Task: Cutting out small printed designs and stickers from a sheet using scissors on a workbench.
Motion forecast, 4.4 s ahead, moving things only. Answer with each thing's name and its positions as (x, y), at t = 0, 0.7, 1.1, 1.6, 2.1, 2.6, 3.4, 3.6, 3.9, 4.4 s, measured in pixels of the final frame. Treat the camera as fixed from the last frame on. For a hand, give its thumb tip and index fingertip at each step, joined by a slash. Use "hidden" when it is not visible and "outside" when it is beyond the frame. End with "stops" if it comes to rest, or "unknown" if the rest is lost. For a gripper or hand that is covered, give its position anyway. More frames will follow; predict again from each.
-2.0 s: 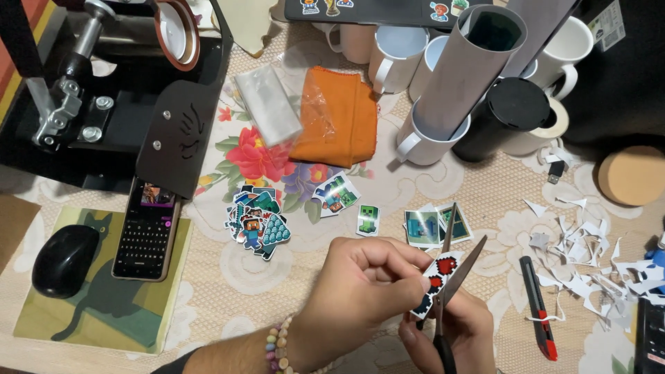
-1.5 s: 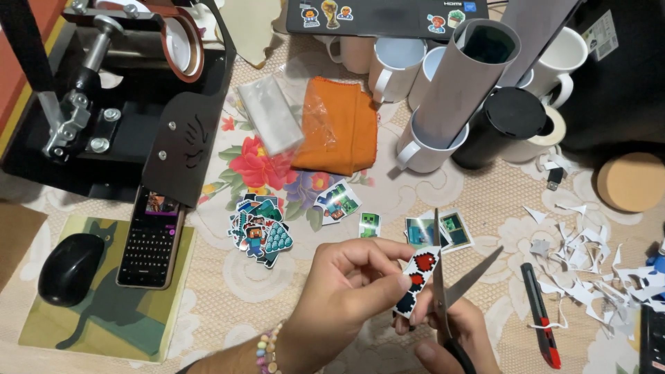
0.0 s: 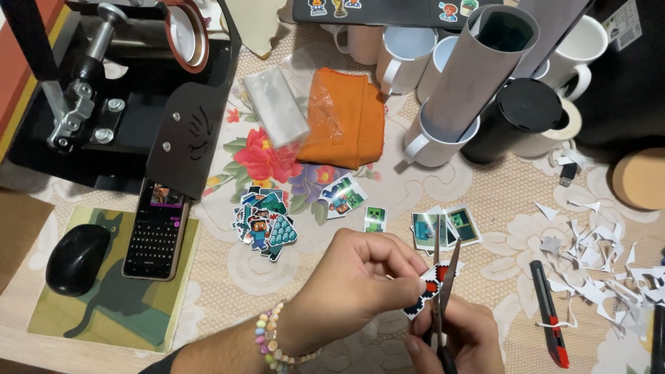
black-handled scissors: (437, 310) (435, 307) (435, 308) (431, 311) (435, 310) (436, 308) (440, 305) (442, 303) (444, 300) (448, 295)
pixel hearts sticker strip: (430, 288) (425, 290) (426, 293) (422, 294) (426, 297) (425, 296) (431, 295) (437, 294) (444, 293) (452, 296)
left hand: (422, 288)/(416, 291) (418, 289)/(413, 290) (424, 297)/(423, 276) (429, 274)/(422, 279) (427, 278)/(424, 281) (424, 279)/(423, 280) (426, 282)/(423, 283) (426, 279)/(427, 279) (430, 278)/(427, 294) (442, 286)/(433, 306)
right hand: (407, 335)/(422, 313) (402, 333)/(415, 329) (403, 331)/(417, 332) (401, 333)/(413, 333) (407, 336)/(421, 290) (401, 333)/(404, 314) (402, 326)/(418, 337) (411, 326)/(426, 291) (410, 317)/(418, 324) (409, 313)/(424, 323)

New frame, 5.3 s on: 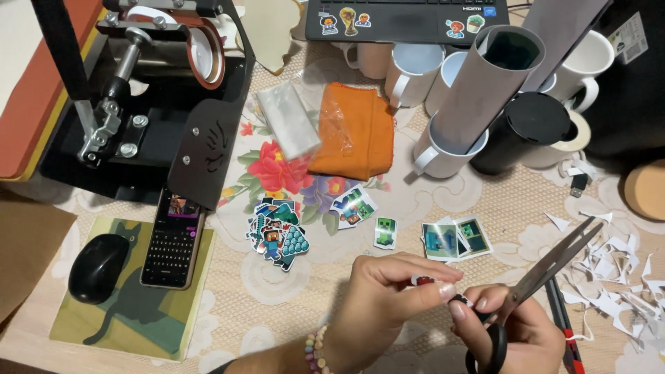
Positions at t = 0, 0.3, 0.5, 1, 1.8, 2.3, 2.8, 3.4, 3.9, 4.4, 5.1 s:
black-handled scissors: (513, 298) (515, 298) (516, 299) (517, 296) (506, 295) (483, 297) (461, 295) (480, 305) (492, 352) (463, 335) (449, 330)
pixel hearts sticker strip: (442, 290) (440, 286) (443, 287) (445, 287) (452, 298) (429, 304) (408, 300) (405, 301) (417, 320) (419, 309) (407, 301)
left hand: (455, 290)/(459, 282) (408, 247)/(418, 249) (414, 256)/(419, 252) (441, 288)/(445, 275) (441, 300)/(438, 298) (417, 305)/(411, 303) (391, 304)/(387, 301) (368, 295)/(370, 293) (385, 344)/(391, 333) (391, 326)/(378, 334) (390, 306)/(391, 312)
right hand: (453, 309)/(479, 313) (451, 309)/(479, 315) (450, 311)/(479, 317) (469, 302)/(483, 312) (457, 301)/(475, 307) (439, 311)/(455, 312) (418, 305)/(434, 311) (422, 308)/(455, 307) (436, 338)/(459, 336) (453, 344)/(448, 325) (419, 326)/(425, 311)

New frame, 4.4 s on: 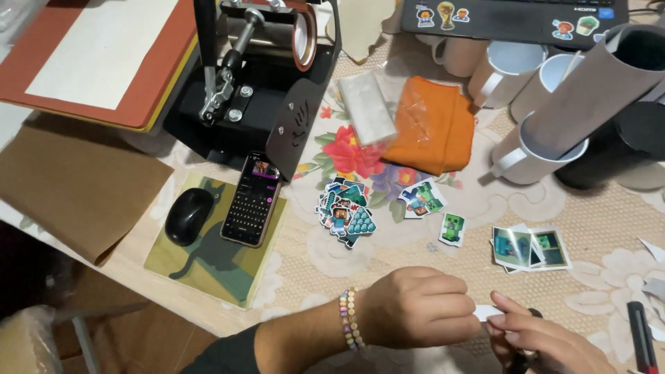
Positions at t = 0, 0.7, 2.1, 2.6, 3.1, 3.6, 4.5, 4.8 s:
black-handled scissors: (525, 351) (511, 342) (515, 285) (529, 323) (527, 312) (525, 309) (521, 314) (526, 319)
pixel hearts sticker strip: (486, 313) (472, 303) (453, 279) (498, 266) (510, 279) (510, 282) (512, 284) (514, 285)
left hand: (472, 316)/(451, 324) (458, 303)/(460, 308) (462, 288)/(455, 285) (508, 268)/(500, 276) (518, 282)/(498, 297) (516, 284)/(516, 282) (520, 288)/(510, 299) (525, 287)/(508, 302)
right hand: (511, 359)/(509, 337) (477, 332)/(487, 317) (475, 291)/(495, 288) (479, 337)/(498, 328) (476, 325)/(495, 329) (479, 316)/(486, 285) (479, 301)/(490, 273) (483, 313)/(506, 333)

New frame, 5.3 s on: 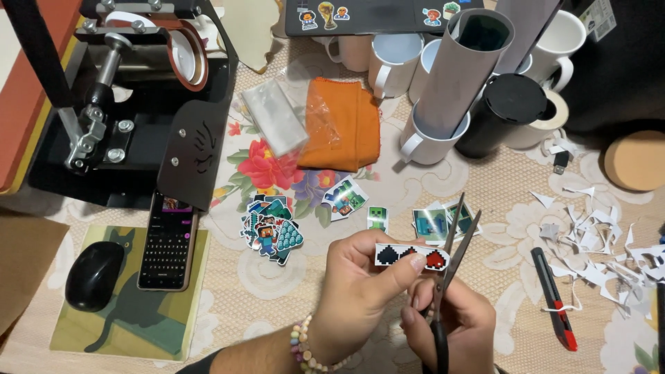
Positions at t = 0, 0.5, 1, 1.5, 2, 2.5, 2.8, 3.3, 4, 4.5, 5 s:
black-handled scissors: (439, 291) (439, 288) (439, 287) (445, 290) (449, 292) (451, 293) (451, 292) (449, 297) (445, 295) (473, 275) (407, 272)
pixel hearts sticker strip: (412, 257) (412, 257) (411, 253) (423, 252) (429, 256) (426, 256) (426, 256) (424, 254) (424, 253) (422, 270) (381, 306)
left hand: (423, 258)/(415, 265) (425, 256)/(408, 278) (425, 254)/(417, 265) (441, 255)/(420, 295) (447, 260)/(432, 288) (447, 262)/(427, 295) (446, 261)/(425, 294) (441, 267)/(416, 279) (446, 268)/(428, 284) (428, 281)/(426, 276) (390, 288)/(392, 310)
right hand: (400, 308)/(419, 314) (401, 307)/(418, 311) (401, 303)/(418, 313) (405, 301)/(425, 313) (412, 305)/(431, 311) (414, 310)/(431, 312) (415, 311)/(430, 314) (414, 319)/(434, 324) (411, 319)/(432, 321) (435, 291)/(452, 294) (382, 314)/(402, 303)

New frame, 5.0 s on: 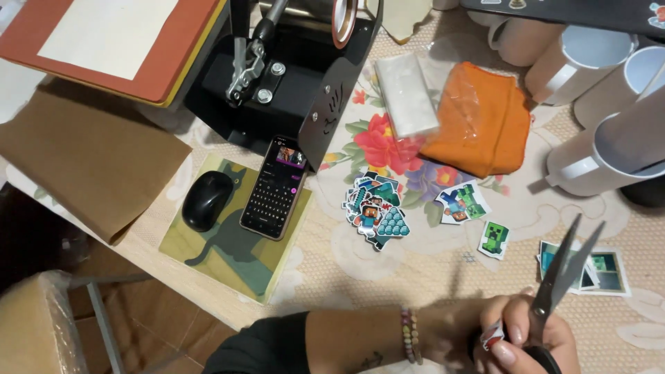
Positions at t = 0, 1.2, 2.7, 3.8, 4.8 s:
black-handled scissors: (539, 312) (481, 335) (550, 318) (545, 313) (566, 343)
pixel hearts sticker strip: (492, 335) (443, 368) (572, 265) (568, 264) (602, 299)
left hand: (507, 319)/(505, 344) (520, 325)/(538, 340) (569, 281)/(558, 293) (568, 286)/(558, 297) (588, 312)/(573, 321)
right hand: (493, 344)/(520, 341) (450, 370)/(471, 357) (500, 321)/(519, 331) (496, 310)/(521, 341) (520, 356)/(535, 363)

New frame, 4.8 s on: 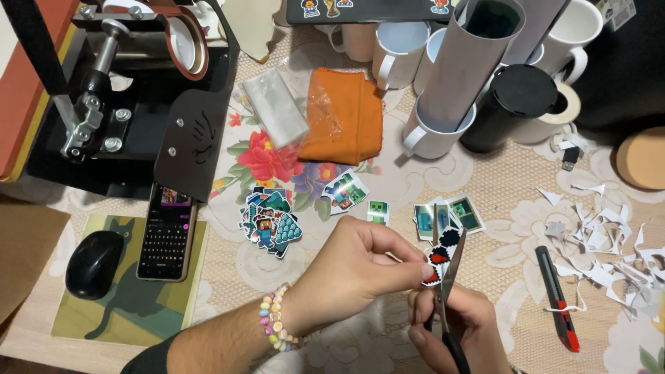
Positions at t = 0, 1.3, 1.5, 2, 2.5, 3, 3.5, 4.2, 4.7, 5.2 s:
black-handled scissors: (441, 300) (461, 291) (446, 295) (434, 297) (433, 302) (430, 303) (427, 303) (430, 301) (431, 302) (439, 302)
pixel hearts sticker strip: (439, 257) (442, 257) (433, 260) (427, 262) (428, 264) (426, 272) (424, 271) (426, 272) stops
left hand: (433, 271)/(423, 283) (427, 273)/(429, 268) (421, 273)/(422, 272) (410, 276)/(413, 277) (412, 278)/(414, 278) (418, 286)/(414, 290) (417, 287)/(410, 287) (423, 273)/(415, 275) (425, 273)/(419, 276) (427, 273)/(420, 281)
right hand: (407, 325)/(424, 326) (431, 329)/(447, 321) (417, 333)/(433, 327) (406, 332)/(420, 328) (404, 332)/(424, 332) (404, 336)/(423, 336) (403, 335)/(422, 334) (403, 334)/(425, 335) (404, 333)/(424, 332) (408, 328)/(427, 330)

